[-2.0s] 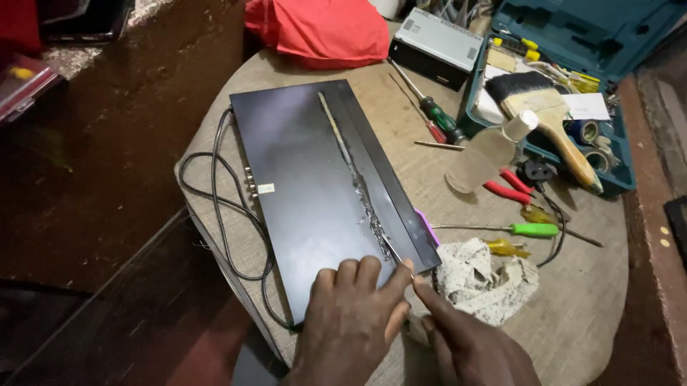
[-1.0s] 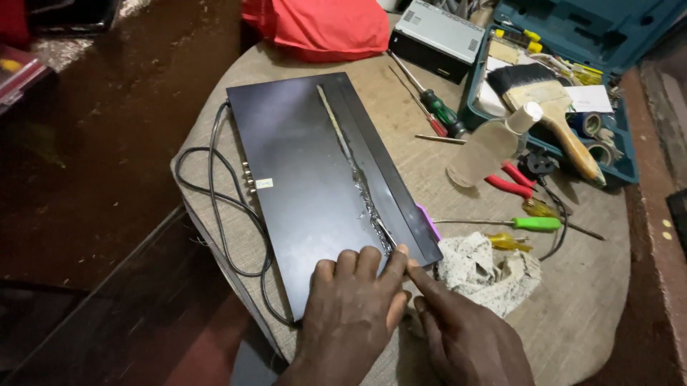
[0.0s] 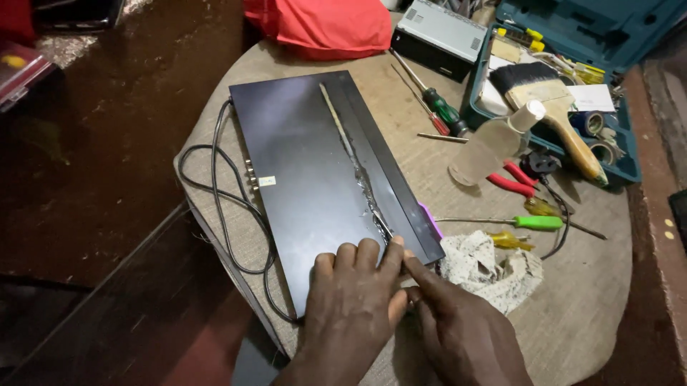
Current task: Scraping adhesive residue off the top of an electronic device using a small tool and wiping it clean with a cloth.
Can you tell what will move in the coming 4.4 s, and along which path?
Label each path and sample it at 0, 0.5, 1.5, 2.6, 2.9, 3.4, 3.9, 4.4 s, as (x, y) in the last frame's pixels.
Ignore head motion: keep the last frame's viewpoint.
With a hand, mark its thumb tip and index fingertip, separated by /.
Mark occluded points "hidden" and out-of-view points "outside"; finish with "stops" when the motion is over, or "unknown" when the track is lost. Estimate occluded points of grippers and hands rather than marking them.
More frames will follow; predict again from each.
black-handled flat screwdriver: (401, 249) (400, 245) (398, 235) (397, 238) (395, 233) (397, 239) (393, 231) (395, 230)
left hand: (408, 295)/(398, 239) (408, 293)/(396, 234) (406, 286)/(395, 224) (406, 285)/(391, 224) (402, 281)/(391, 221) (408, 290)/(395, 224) (404, 286)/(390, 216) (408, 286)/(392, 219)
right hand: (420, 299)/(408, 255) (417, 291)/(405, 248) (416, 277)/(402, 237) (416, 278)/(396, 236) (409, 270)/(399, 235) (413, 278)/(404, 237) (410, 272)/(394, 230) (415, 273)/(400, 232)

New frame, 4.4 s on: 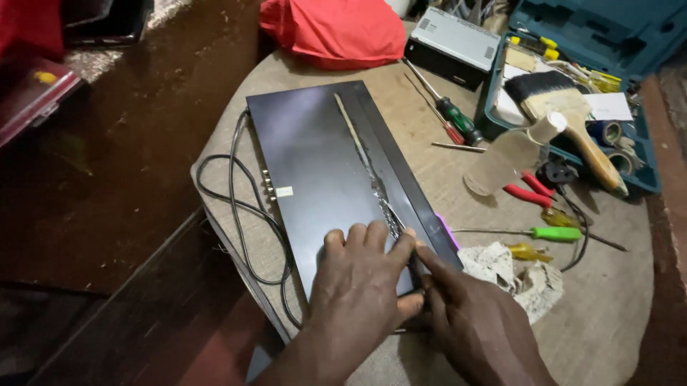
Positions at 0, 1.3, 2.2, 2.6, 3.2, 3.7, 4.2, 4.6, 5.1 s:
black-handled flat screwdriver: (412, 242) (408, 238) (408, 236) (408, 234) (405, 230) stops
left hand: (426, 300)/(409, 231) (420, 292)/(407, 225) (421, 291)/(405, 221) (420, 289)/(406, 220) (416, 280)/(403, 217) (419, 285)/(403, 218) (413, 279)/(402, 218) (416, 285)/(401, 218) (414, 279)/(400, 215)
right hand: (433, 287)/(417, 243) (426, 273)/(409, 236) (426, 275)/(411, 237) (424, 267)/(410, 235) (420, 260)/(407, 230) stops

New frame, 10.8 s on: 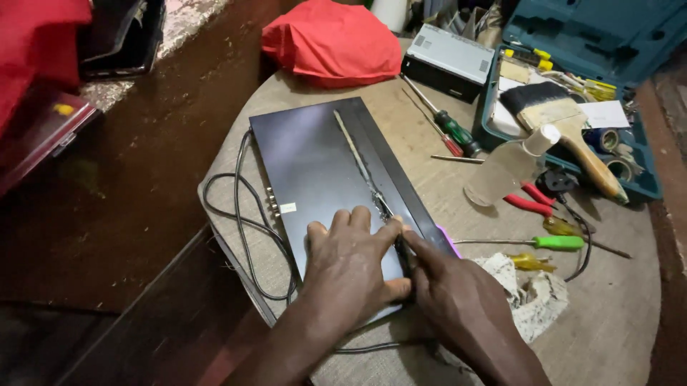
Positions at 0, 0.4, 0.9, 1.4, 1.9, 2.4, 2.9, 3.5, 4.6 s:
black-handled flat screwdriver: (401, 234) (402, 232) (399, 233) (407, 243) (458, 265) (462, 272) (466, 272) (483, 248) (489, 239)
left hand: (410, 282)/(400, 224) (413, 281)/(401, 221) (411, 283)/(399, 223) (415, 284)/(401, 232) (366, 201)/(366, 199) (369, 194)/(365, 194) (367, 172)/(361, 176) (348, 145)/(355, 143) (328, 110)/(314, 112)
right hand: (417, 262)/(405, 233) (416, 261)/(404, 231) (421, 267)/(402, 228) (424, 277)/(416, 240) (445, 291)/(451, 267) (445, 295)/(451, 270) (446, 293)/(451, 270) (479, 277)/(479, 255) (506, 265)/(505, 244)

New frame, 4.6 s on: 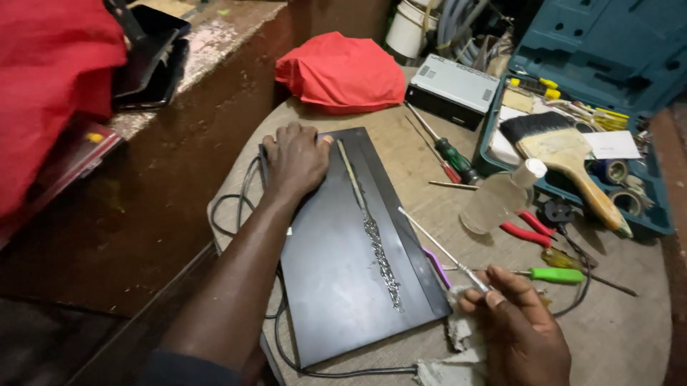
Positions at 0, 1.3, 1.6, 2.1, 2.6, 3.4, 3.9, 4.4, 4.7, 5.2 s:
black-handled flat screwdriver: (466, 271) (406, 240) stops
stained white cloth: (464, 338) (574, 335) (570, 330) (516, 342) (500, 311) (456, 268) (456, 268) (460, 274) (458, 265) (458, 266)
right hand: (490, 297)/(491, 275) (617, 348)/(570, 324) (625, 335)/(595, 287) (616, 369)/(607, 335) (485, 336)/(489, 311) (393, 269)/(396, 267) (392, 284)/(396, 281) (397, 288)/(397, 280) (384, 257)/(395, 263) (378, 245)/(388, 252)

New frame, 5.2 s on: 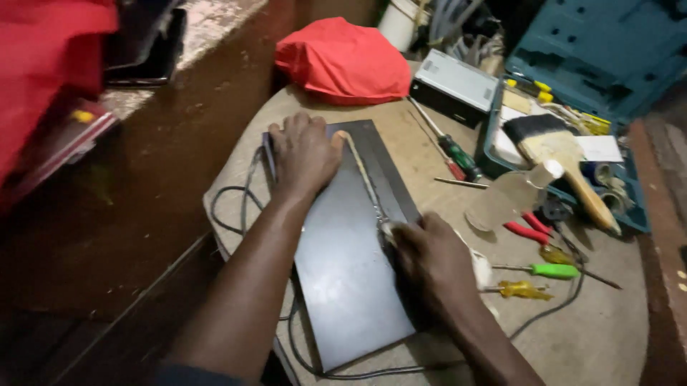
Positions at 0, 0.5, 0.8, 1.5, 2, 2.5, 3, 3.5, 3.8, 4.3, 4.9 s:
stained white cloth: (470, 263) (465, 255) (469, 247) (485, 288) (491, 289) (498, 290) (505, 306) (491, 288) (479, 275) (500, 290) (503, 336)
right hand: (393, 241)/(401, 248) (385, 253)/(386, 242) (390, 220)/(386, 222) (416, 310)/(408, 289) (409, 288)/(436, 310) (411, 286)/(400, 267) (414, 291)/(424, 305) (396, 253)/(390, 248) (403, 306)/(388, 279) (390, 225)/(389, 221) (381, 343)/(374, 309)

